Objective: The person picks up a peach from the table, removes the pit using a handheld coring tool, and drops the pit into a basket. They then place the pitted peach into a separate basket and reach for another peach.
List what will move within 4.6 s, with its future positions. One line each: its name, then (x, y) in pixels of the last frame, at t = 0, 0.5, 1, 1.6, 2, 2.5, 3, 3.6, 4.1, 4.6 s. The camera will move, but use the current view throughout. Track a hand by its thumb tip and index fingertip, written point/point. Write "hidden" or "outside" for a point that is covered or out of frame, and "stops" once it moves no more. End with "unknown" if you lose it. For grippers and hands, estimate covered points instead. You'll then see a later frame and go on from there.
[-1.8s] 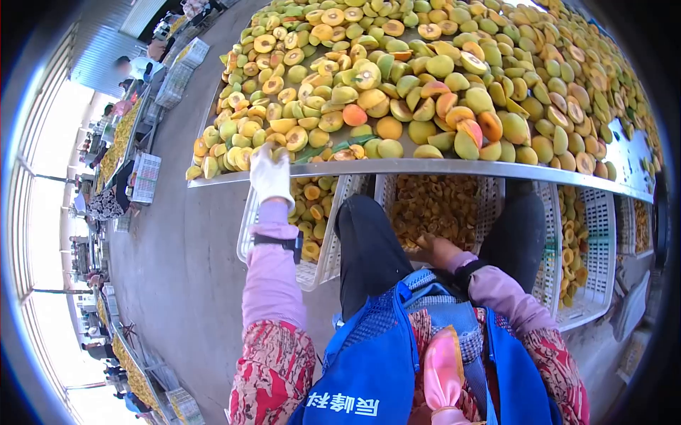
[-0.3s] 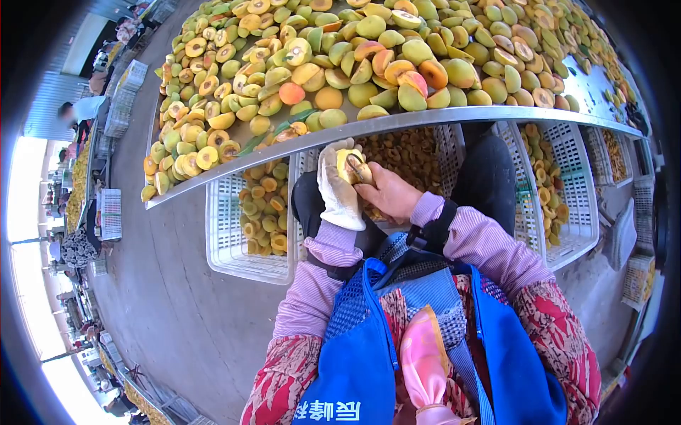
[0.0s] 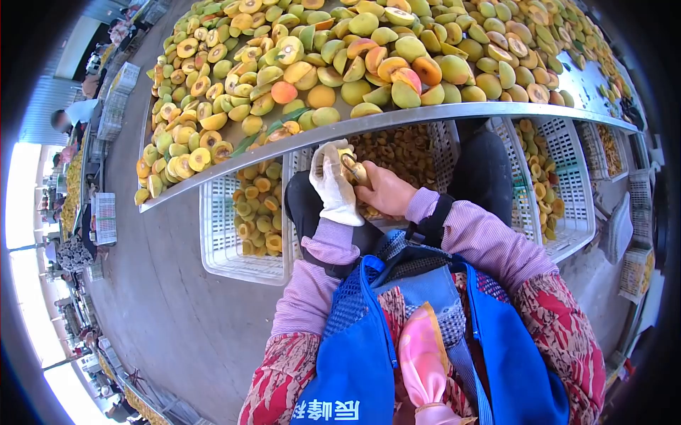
wooden-handled coring tool: (356, 170) (352, 172) (350, 174) (351, 186) (349, 192) (358, 173) (392, 203) (388, 169) (390, 168) (413, 4)
pale orange peach half: hidden hidden hidden hidden hidden hidden hidden (274, 94) (369, 161) (355, 166)
left hand: (325, 149)/(340, 146) (314, 155)/(331, 147) (315, 152)/(331, 148) (323, 154)/(339, 152) (335, 160)/(344, 154) (328, 150)/(340, 152) (231, 148)/(214, 148) (278, 96)/(276, 84) (368, 149)/(364, 146) (335, 150)/(352, 146)
right hand: (357, 190)/(362, 175) (354, 195)/(360, 173) (355, 193)/(355, 176) (357, 212)/(352, 204) (357, 222)/(358, 222) (373, 191)/(375, 177) (396, 218)/(394, 214) (386, 185)/(395, 175) (393, 182)/(403, 168) (407, 21)/(413, 20)

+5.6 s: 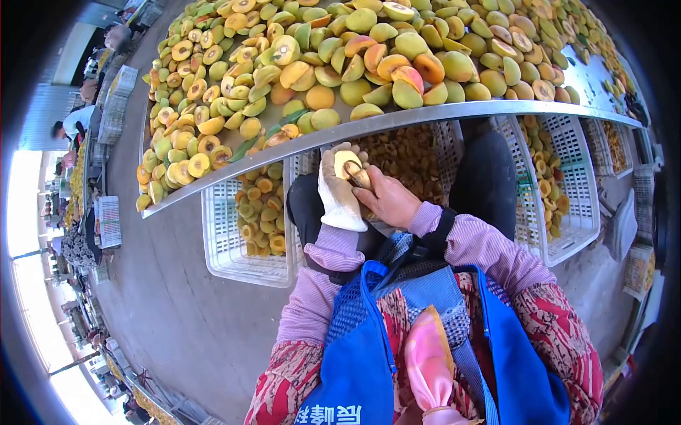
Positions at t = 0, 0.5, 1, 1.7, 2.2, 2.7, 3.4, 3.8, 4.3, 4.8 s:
wooden-handled coring tool: (359, 175) (358, 178) (353, 180) (377, 201) (395, 211) (385, 203) (382, 204) (382, 217) (370, 186) (354, 174)
pale orange peach half: (347, 165) (343, 165) (340, 167) (365, 186) hidden hidden hidden hidden hidden hidden
yellow peach half with red pit: hidden hidden hidden hidden hidden hidden hidden hidden (304, 151) (339, 167)
left hand: (324, 152)/(345, 146) (313, 154)/(342, 149) (308, 158)/(340, 152) (352, 160)/(370, 173) (243, 176)/(237, 173) (297, 126)/(287, 120) (279, 109)/(284, 105) (276, 74)/(268, 57) (267, 138)/(296, 123) (291, 156)/(330, 147)
right hand: (357, 191)/(368, 178) (356, 195)/(363, 176) (355, 196)/(365, 180) (372, 214)/(389, 218) (397, 227)/(400, 215) (384, 216)/(389, 203) (382, 219)/(386, 204) (386, 231)/(387, 216) (368, 204)/(374, 203) (351, 191)/(362, 172)

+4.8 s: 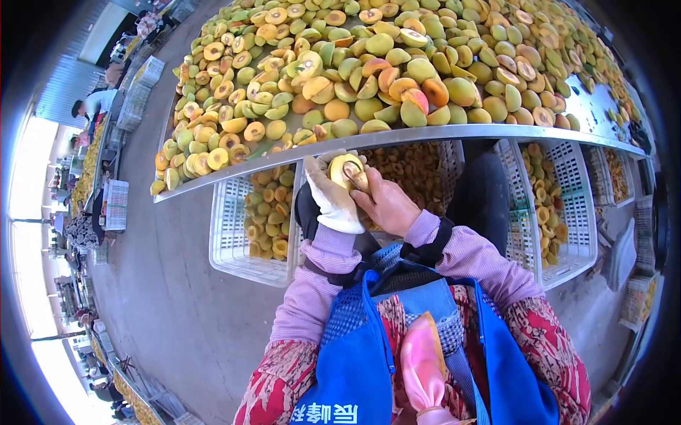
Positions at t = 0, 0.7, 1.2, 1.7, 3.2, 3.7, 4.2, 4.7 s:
wooden-handled coring tool: (359, 178) (364, 189) (367, 194) (395, 217) (360, 180) (356, 182) (357, 182) (367, 189)
yellow peach half with red pit: (346, 171) (354, 181) (356, 178) (274, 182) hidden hidden hidden hidden
orange peach half: (254, 132) (254, 132) (254, 132) (254, 132) (343, 172) (339, 175) (342, 173) (353, 177)
left hand: (305, 156)/(340, 152) (330, 148)/(358, 164) (338, 151)/(366, 168) (264, 168)/(262, 167) (316, 155)/(346, 154) (308, 157)/(339, 160) (313, 157)/(344, 159) (327, 149)/(356, 163)
right hand: (354, 193)/(366, 178) (369, 208)/(374, 191) (369, 213)/(371, 202) (404, 228)/(405, 217) (357, 197)/(370, 185) (354, 206)/(365, 198) (358, 198)/(365, 184) (368, 205)/(360, 194)

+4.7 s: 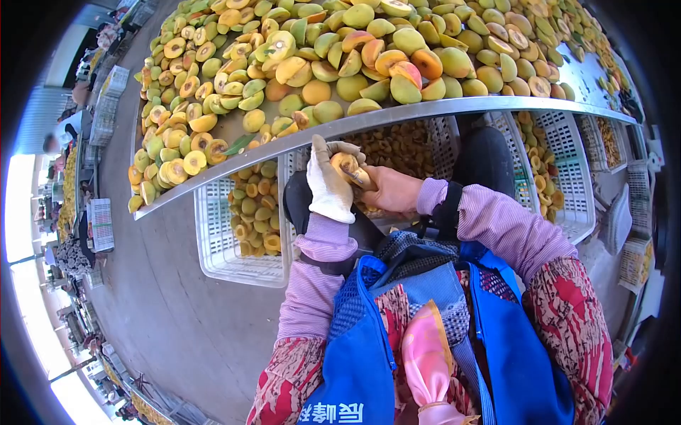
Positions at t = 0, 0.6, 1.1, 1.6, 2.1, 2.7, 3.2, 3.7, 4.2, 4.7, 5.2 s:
wooden-handled coring tool: (361, 177) (363, 185) (396, 188) (384, 189) (359, 170) (354, 175) (351, 179) (369, 190) (402, 190) (382, 193) (373, 129)
orange peach half: (345, 167) (345, 172) (318, 164) hidden hidden hidden hidden hidden hidden hidden hidden
golden peach half: (253, 120) (253, 120) (253, 120) (251, 118) (288, 145) (340, 164) (334, 170) (356, 175) (366, 168) hidden hidden
yellow-green peach half: hidden hidden hidden hidden (252, 104) (252, 104) (252, 104) (252, 104) (252, 104) (288, 115) (339, 132)
left hand: (312, 139)/(347, 151) (311, 154)/(341, 157) (277, 151)/(301, 150) (254, 119)/(237, 115) (262, 132)/(285, 124) (298, 146)/(342, 148) (286, 147)/(335, 151) (349, 140)/(366, 166) (331, 133)/(366, 154) (255, 97)/(226, 100) (340, 121)/(331, 109)
right hand: (364, 195)/(354, 183) (375, 204)/(376, 182) (402, 203)/(405, 189) (384, 206)/(391, 193) (354, 188)/(363, 182) (356, 193)/(362, 173) (348, 194)/(345, 177) (367, 204)/(383, 211) (407, 186)/(411, 209) (380, 208)/(385, 194) (356, 139)/(355, 141)

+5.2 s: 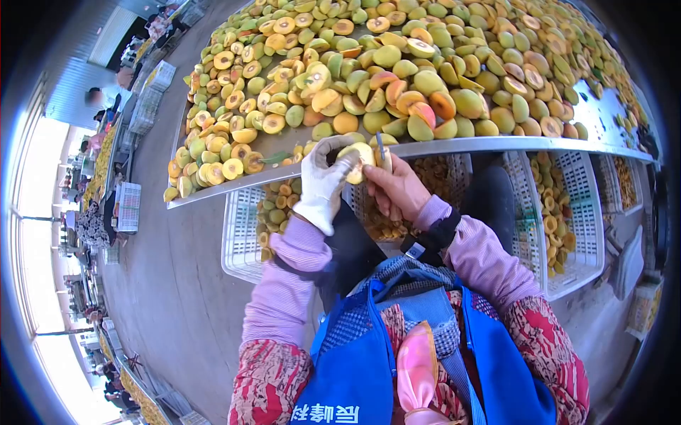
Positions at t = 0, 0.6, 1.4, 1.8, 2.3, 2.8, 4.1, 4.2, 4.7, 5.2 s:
wooden-handled coring tool: (383, 161) (374, 196) (372, 208) (368, 212) (391, 224) (402, 209) (379, 203) (373, 200) (373, 186) (370, 179)
yellow-green peach half: (355, 161) (359, 187) (360, 196) (360, 195) (386, 207) hidden hidden hidden hidden hidden
yellow peach half: (273, 123) (273, 123) (273, 123) (273, 123) (273, 123) (273, 123) (326, 176) (341, 179) (355, 178) (356, 166)
left hand: (356, 153)/(350, 142) (321, 175)/(360, 168) (327, 173)/(357, 177) (340, 169)/(361, 181) (397, 194)/(396, 198) (275, 181)/(276, 179) (304, 164)/(325, 154) (324, 173)/(337, 156) (337, 165)/(353, 154) (332, 159)/(352, 149)
right hand: (368, 168)/(368, 170) (372, 211)/(385, 192) (371, 224)/(378, 211) (370, 235)/(378, 235) (388, 245)/(407, 244) (399, 226)/(400, 230) (376, 217)/(379, 219) (370, 219)/(378, 217) (370, 204)/(386, 192) (366, 195)/(378, 183)

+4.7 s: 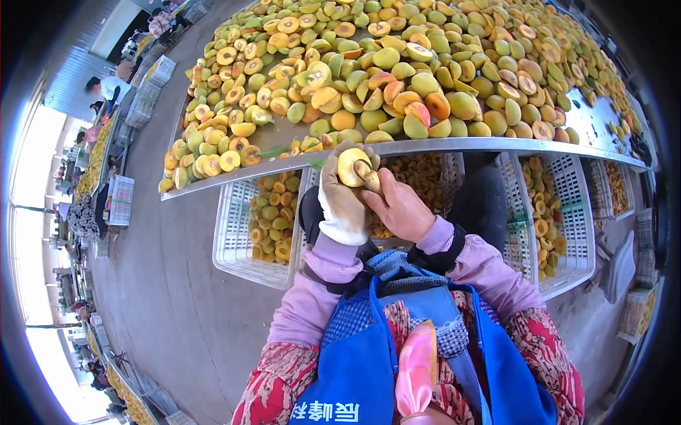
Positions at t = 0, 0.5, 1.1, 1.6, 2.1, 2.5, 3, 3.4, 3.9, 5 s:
wooden-handled coring tool: (369, 177) (367, 171) (373, 191) (372, 204) (373, 207) (362, 200) (398, 228) (395, 232) (377, 186) (372, 198)
yellow peach half: (353, 167) (355, 154) (368, 184) (366, 191) (367, 193) (355, 188) hidden hidden hidden hidden
green-skinned peach half: (319, 129) (319, 129) (319, 129) (319, 129) (319, 129) (319, 129) (319, 129) (321, 136) (324, 149) (361, 189)
small green leaf: (316, 165) (317, 158) (356, 166) (320, 176) (337, 165) hidden hidden hidden hidden hidden
left hand: (335, 155)/(351, 146) (331, 148)/(350, 141) (366, 163)/(373, 160) (329, 161)/(368, 173) (352, 161)/(372, 181) (328, 158)/(352, 168) (253, 170)/(250, 171) (329, 125)/(320, 116) (293, 131)/(326, 136) (318, 167)/(370, 173)
right hand: (366, 194)/(381, 184) (362, 185)/(374, 175) (371, 213)/(375, 195) (374, 232)/(373, 223) (364, 230)/(372, 229) (370, 221)/(375, 202) (405, 242)/(404, 233) (397, 245)/(400, 234) (370, 200)/(379, 193) (372, 217)/(383, 203)

